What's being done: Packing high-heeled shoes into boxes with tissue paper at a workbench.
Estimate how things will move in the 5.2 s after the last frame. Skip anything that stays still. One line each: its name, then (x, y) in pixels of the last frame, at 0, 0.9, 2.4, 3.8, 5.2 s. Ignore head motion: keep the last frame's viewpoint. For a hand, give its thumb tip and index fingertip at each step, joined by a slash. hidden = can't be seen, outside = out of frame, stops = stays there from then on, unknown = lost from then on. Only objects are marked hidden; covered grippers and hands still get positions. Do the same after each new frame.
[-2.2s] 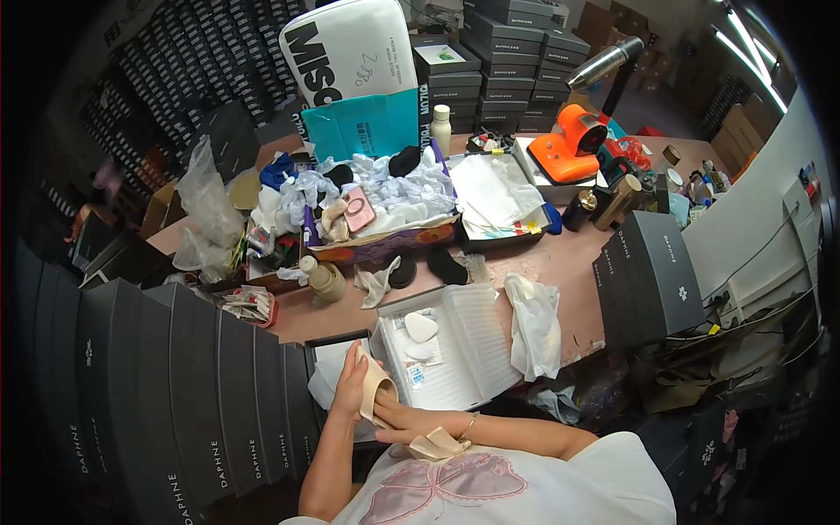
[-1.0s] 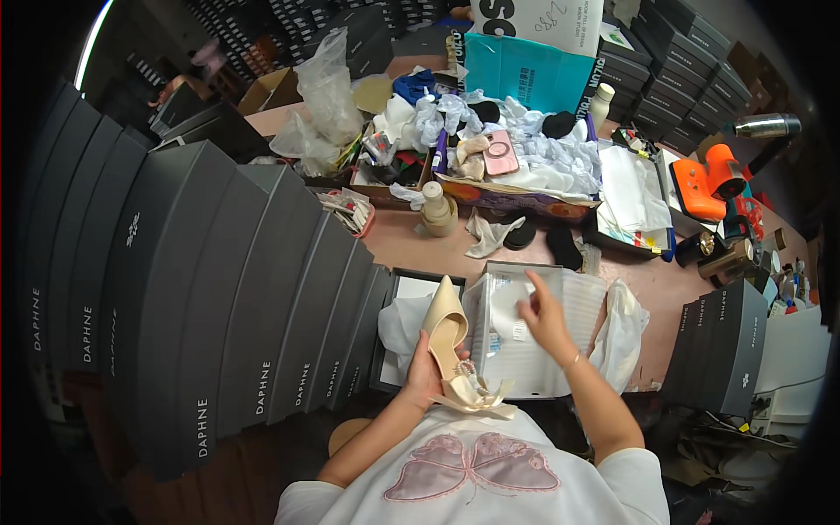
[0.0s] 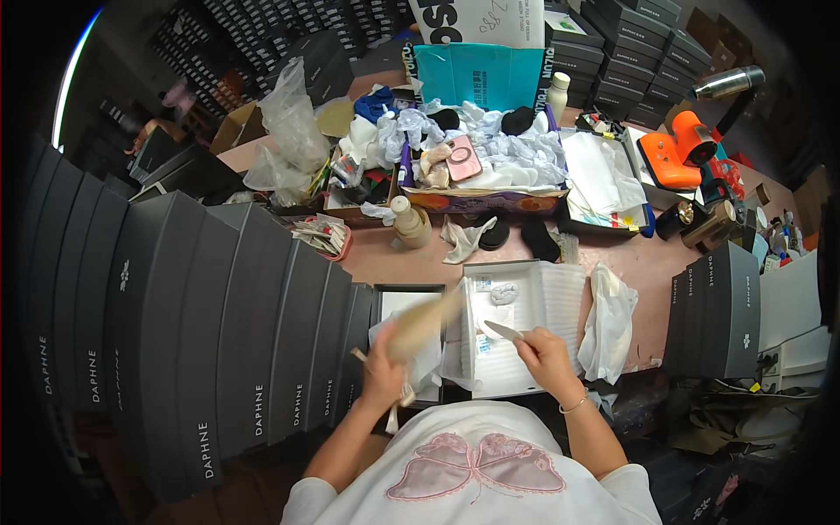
cream high-heeled shoe with bow: (412, 335) (434, 365) (449, 375) (450, 375) (454, 329)
white toe pad insert: (504, 331) (435, 352) (437, 356) (455, 350) hidden
left hand: (397, 349)/(389, 323) (432, 373)/(420, 349) (435, 363)/(451, 366) (442, 356)/(460, 360) (436, 331)/(419, 308)
right hand: (520, 344)/(519, 341) (437, 345)/(437, 339) (496, 320)/(500, 306) (500, 305)/(496, 299) (608, 340)/(628, 320)

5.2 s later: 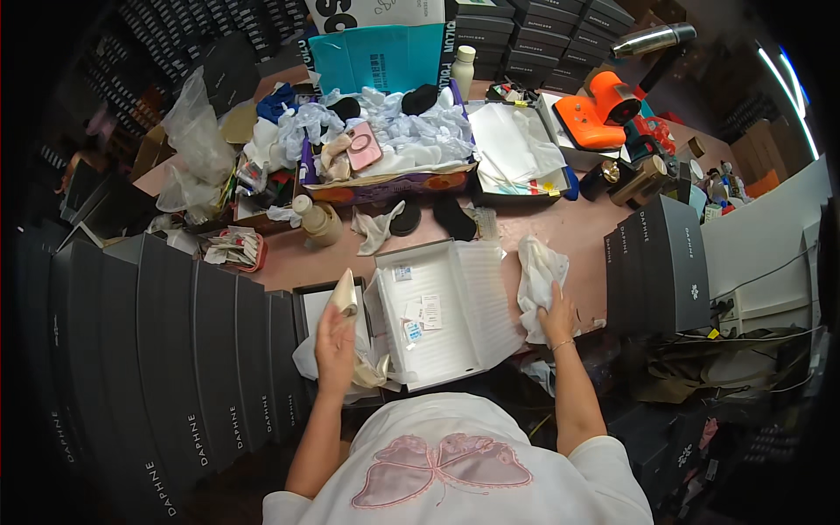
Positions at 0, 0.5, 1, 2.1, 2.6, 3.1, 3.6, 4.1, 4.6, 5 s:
cream high-heeled shoe with bow: (352, 328) (314, 328) stops
cream high-heeled shoe with bow: hidden (428, 348) (383, 319) (415, 308) (465, 269) (412, 361) (385, 344) (381, 352) stops
white tissue shoe bag: (539, 285) (423, 328) (373, 310) (407, 310) (441, 340) (421, 334) stops
white toe pad insert: hidden hidden hidden hidden (450, 269) (413, 376) (398, 349) (428, 272) stops
crumpled paper stuffing wad: hidden hidden hidden hidden (463, 254) (409, 350) (403, 340) hidden hidden hidden
left hand: (353, 327)/(334, 306) (400, 316)/(420, 313) (352, 313)/(365, 304) (312, 278)/(322, 272) (438, 377)/(440, 369) (409, 319)/(424, 335) (383, 334)/(380, 323) (334, 341)/(377, 328) (349, 310)/(364, 304) (341, 311)/(350, 303)
right hand: (542, 308)/(559, 284) (460, 305)/(462, 308) (454, 351)/(438, 354) (454, 347)/(447, 319) (471, 270)/(471, 253) (434, 354)/(418, 335) (431, 309)/(424, 282) (393, 345)/(394, 312) (353, 369)/(351, 330) (340, 355)/(341, 320)

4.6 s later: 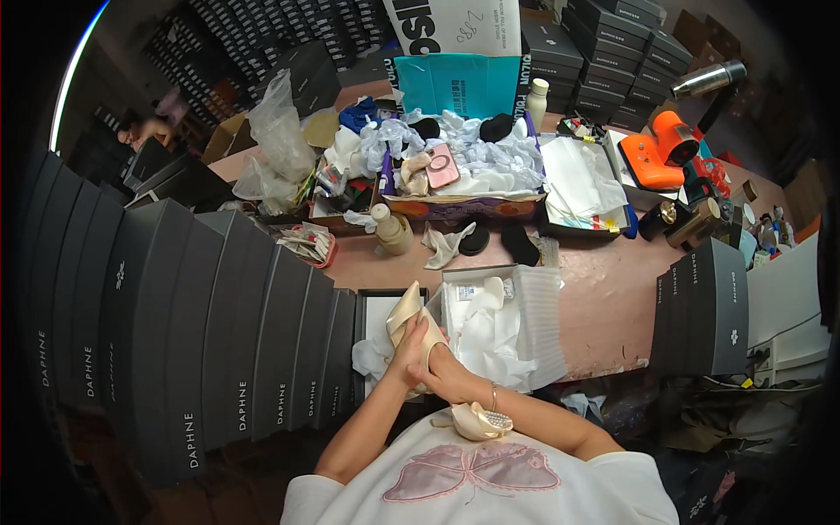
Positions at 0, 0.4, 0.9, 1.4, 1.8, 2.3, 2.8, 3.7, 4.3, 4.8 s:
cream high-heeled shoe with bow: (440, 367) (436, 364) (439, 369) (428, 361) (439, 353) (453, 359) (451, 366) (453, 371) (461, 377) (443, 368)
white toe pad insert: (493, 289) (493, 289) (493, 289) (501, 272) (496, 299) (499, 286) (497, 276) (438, 353) (432, 350) (427, 348)
crumpled paper stuffing wad: hidden hidden hidden hidden hidden hidden hidden (495, 285) (495, 285) (467, 313)
left hand: (414, 313)/(428, 311) (405, 313)/(414, 308) (398, 325)/(419, 319) (390, 341)/(430, 334) (400, 332)/(434, 328) (421, 352)/(449, 344) (422, 344)/(455, 345) (451, 366)/(459, 358) (437, 354)/(466, 355) (419, 355)/(457, 358)
right hand: (408, 368)/(413, 332) (398, 353)/(404, 321) (441, 406)/(436, 381) (503, 280)/(499, 270) (492, 313)/(494, 291) (420, 351)/(428, 345) (498, 282)/(496, 283) (465, 325)/(465, 315) (442, 352)/(428, 318) (466, 322)/(463, 308)

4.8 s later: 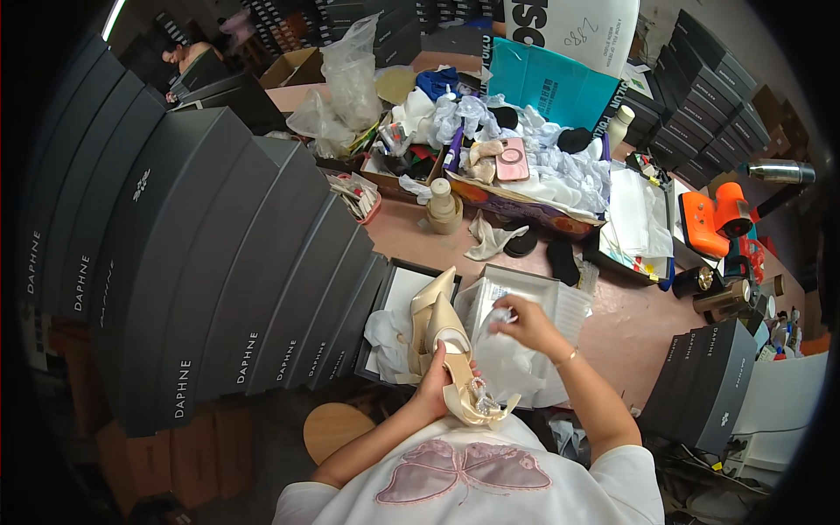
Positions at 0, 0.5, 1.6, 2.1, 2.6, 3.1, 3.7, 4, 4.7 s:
cream high-heeled shoe with bow: (423, 318) (423, 318) (429, 317) (432, 262) (473, 317) (473, 339) (483, 344) (464, 361) (632, 386)
cream high-heeled shoe with bow: (455, 362) (486, 366) (505, 331) (551, 324) (522, 327) (514, 346) (599, 350) stops
white toe pad insert: (450, 340) (492, 342) hidden hidden hidden hidden hidden hidden hidden
crumpled paper stuffing wad: (500, 316) (494, 349) hidden hidden hidden hidden hidden hidden hidden
left hand: (436, 343)/(471, 356) (472, 341)/(498, 359) (417, 330)/(429, 325) (453, 301)/(457, 285) (465, 358)/(476, 342) (463, 313)/(492, 328) (475, 309)/(505, 328) (466, 382)/(477, 370) (504, 310)/(500, 298)
right hand: (494, 325)/(495, 309) (490, 353)/(508, 323) (504, 364)/(501, 355) (541, 346)/(547, 324) (517, 359)/(510, 341) (528, 342)/(508, 335) (600, 341)/(602, 335) (556, 350)/(559, 327) (605, 435)/(612, 383)

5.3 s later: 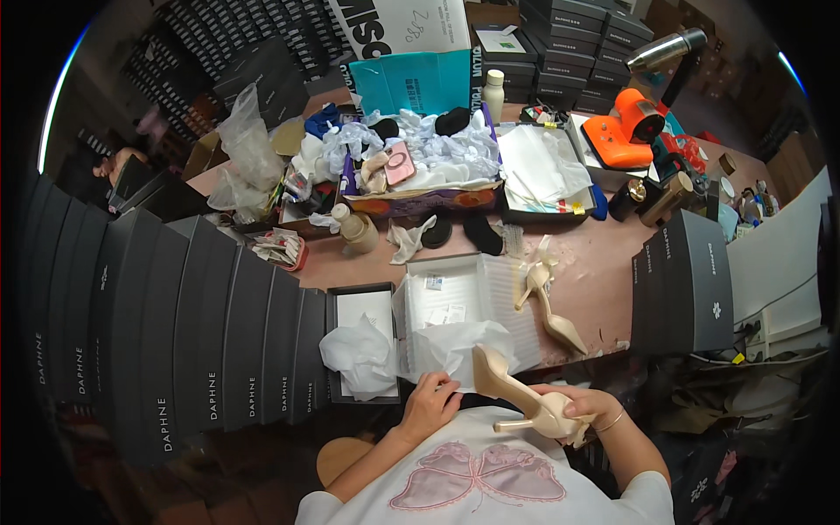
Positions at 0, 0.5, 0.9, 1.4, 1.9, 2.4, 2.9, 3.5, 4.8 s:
cream high-heeled shoe with bow: (528, 398) (487, 432) (504, 418) (509, 387) (468, 377) (446, 340) (441, 347) (517, 321) (453, 320)
white tissue shoe bag: (457, 350) (420, 397) (491, 447) (520, 426) (444, 389) (408, 326) (428, 329) (485, 310) (443, 317)
left hand: (459, 397)/(458, 386) (431, 371)/(440, 356) (463, 416)/(488, 400) (504, 435)/(524, 418) (425, 363)/(431, 349) (408, 362)/(411, 356) (386, 358)/(426, 361) (475, 400)/(470, 364) (424, 378)/(410, 384)
right hand: (569, 412)/(524, 395) (512, 459)/(488, 424) (514, 412)/(497, 403) (512, 380)/(497, 367) (485, 416)/(484, 408) (484, 358)/(480, 349) (410, 408)/(395, 401) (513, 318)/(502, 306) (448, 363)/(455, 348)

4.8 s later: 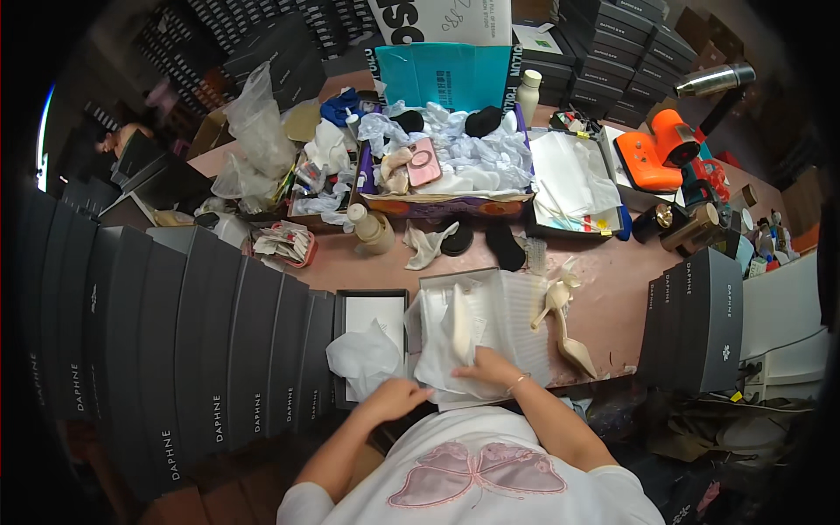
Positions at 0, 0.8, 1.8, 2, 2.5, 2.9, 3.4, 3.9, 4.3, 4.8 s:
cream high-heeled shoe with bow: (564, 327) (564, 327) (469, 403) (469, 407) (494, 435) (506, 403) (485, 397) (467, 380) (477, 358) (482, 354)
white tissue shoe bag: (365, 358) (365, 358) (365, 358) (365, 358) (371, 369) (451, 360) (417, 385) (395, 352) (383, 336) (420, 337)
white ribbed foam wrapping sheet: (521, 322) (451, 351) (492, 314) stops
left hand: (430, 394)/(415, 397) (447, 378)/(447, 364) (465, 421)/(460, 409) (460, 430)/(457, 418) (369, 335)/(365, 332) (445, 415)/(446, 408) (415, 380)/(414, 367) (382, 352)/(388, 340) (415, 350)/(417, 340) (457, 373)/(449, 349)
right hand: (455, 378)/(462, 361) (463, 361)/(463, 348) (500, 391)/(478, 373) (497, 403)/(481, 386) (537, 453)/(529, 426) (568, 416)/(541, 395) (538, 397)/(510, 390) (524, 381)/(494, 373) (523, 347)/(495, 343) (517, 331)/(487, 336)

